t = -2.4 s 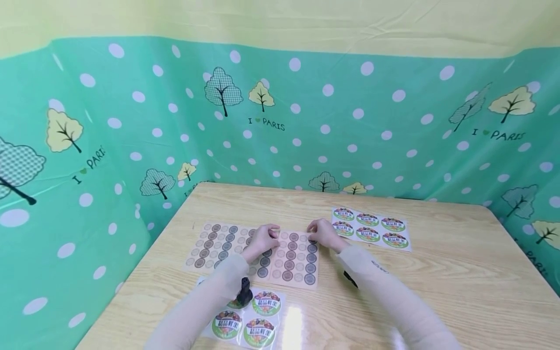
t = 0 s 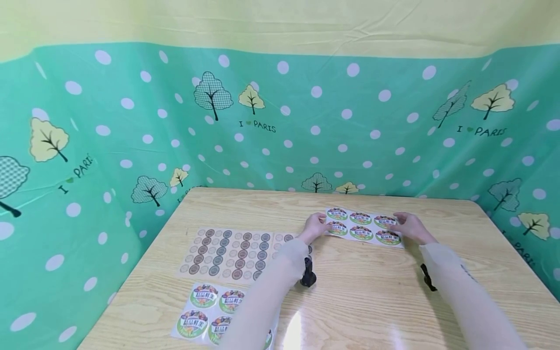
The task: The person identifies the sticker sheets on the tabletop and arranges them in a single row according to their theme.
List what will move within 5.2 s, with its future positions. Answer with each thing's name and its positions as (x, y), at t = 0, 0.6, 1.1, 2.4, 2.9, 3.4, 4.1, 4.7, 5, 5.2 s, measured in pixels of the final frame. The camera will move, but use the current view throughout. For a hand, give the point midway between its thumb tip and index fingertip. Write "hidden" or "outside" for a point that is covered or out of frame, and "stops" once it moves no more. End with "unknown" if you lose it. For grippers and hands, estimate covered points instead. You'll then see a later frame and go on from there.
white sheet of six round fruit stickers: (362, 227) (361, 226) (362, 227) (363, 227) (364, 236) (365, 249) (363, 268) stops
left hand: (328, 223) (328, 225) (328, 228) (328, 229) (325, 238) (324, 250) (319, 269) (315, 270) stops
right hand: (390, 222) (392, 222) (392, 222) (393, 223) (397, 230) (399, 241) (397, 259) (393, 262) stops

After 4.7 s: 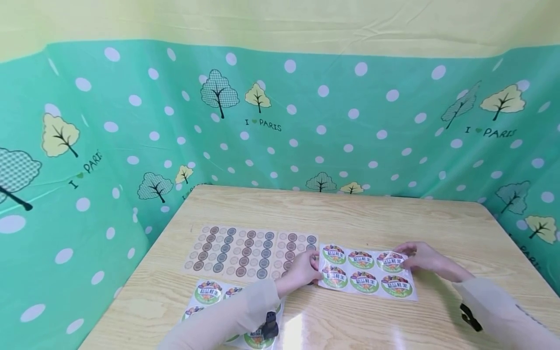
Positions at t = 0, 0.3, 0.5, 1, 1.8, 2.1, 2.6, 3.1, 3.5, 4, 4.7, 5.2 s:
white sheet of six round fruit stickers: (224, 299) (224, 299) (224, 299) (224, 299) (224, 299) (224, 299) (224, 299) (224, 299) (224, 299) (225, 317) stops
left hand: (319, 269) (317, 268) (318, 269) (316, 267) (258, 268) (232, 271) (210, 276) (198, 284) (196, 288) (195, 291) (194, 295) (193, 295)
right hand: (398, 262) (398, 263) (397, 263) (397, 259) (337, 265) (313, 274) (283, 289) (272, 301) (270, 306) stops

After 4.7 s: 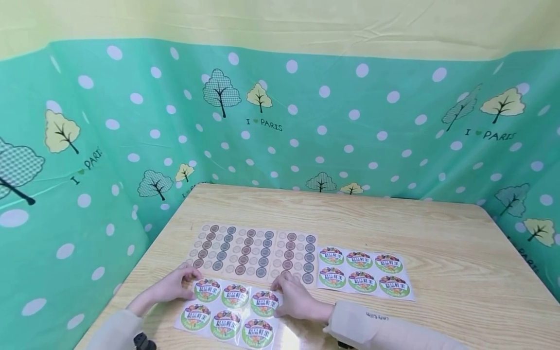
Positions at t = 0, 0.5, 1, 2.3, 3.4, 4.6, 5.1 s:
white sheet of six round fruit stickers: (229, 309) (230, 311) (233, 305) (259, 291) (294, 282) (337, 277) (356, 274)
left hand: (194, 293) (193, 293) (192, 285) (214, 274) (247, 265) (287, 258) (305, 255)
right hand: (270, 308) (272, 304) (274, 294) (302, 275) (336, 263) (378, 261) (399, 259)

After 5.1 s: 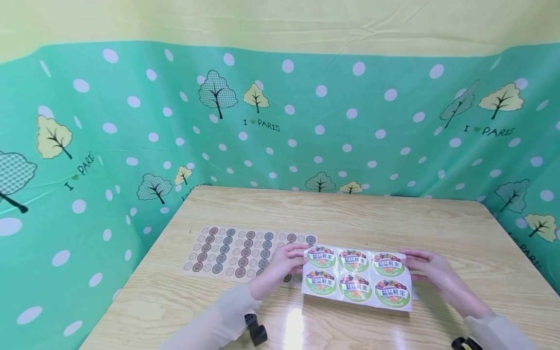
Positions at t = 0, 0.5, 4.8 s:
white sheet of six round fruit stickers: (355, 275) (376, 275) (464, 280)
left hand: (305, 256) (325, 255) (411, 261)
right hand: (399, 258) (422, 258) unknown

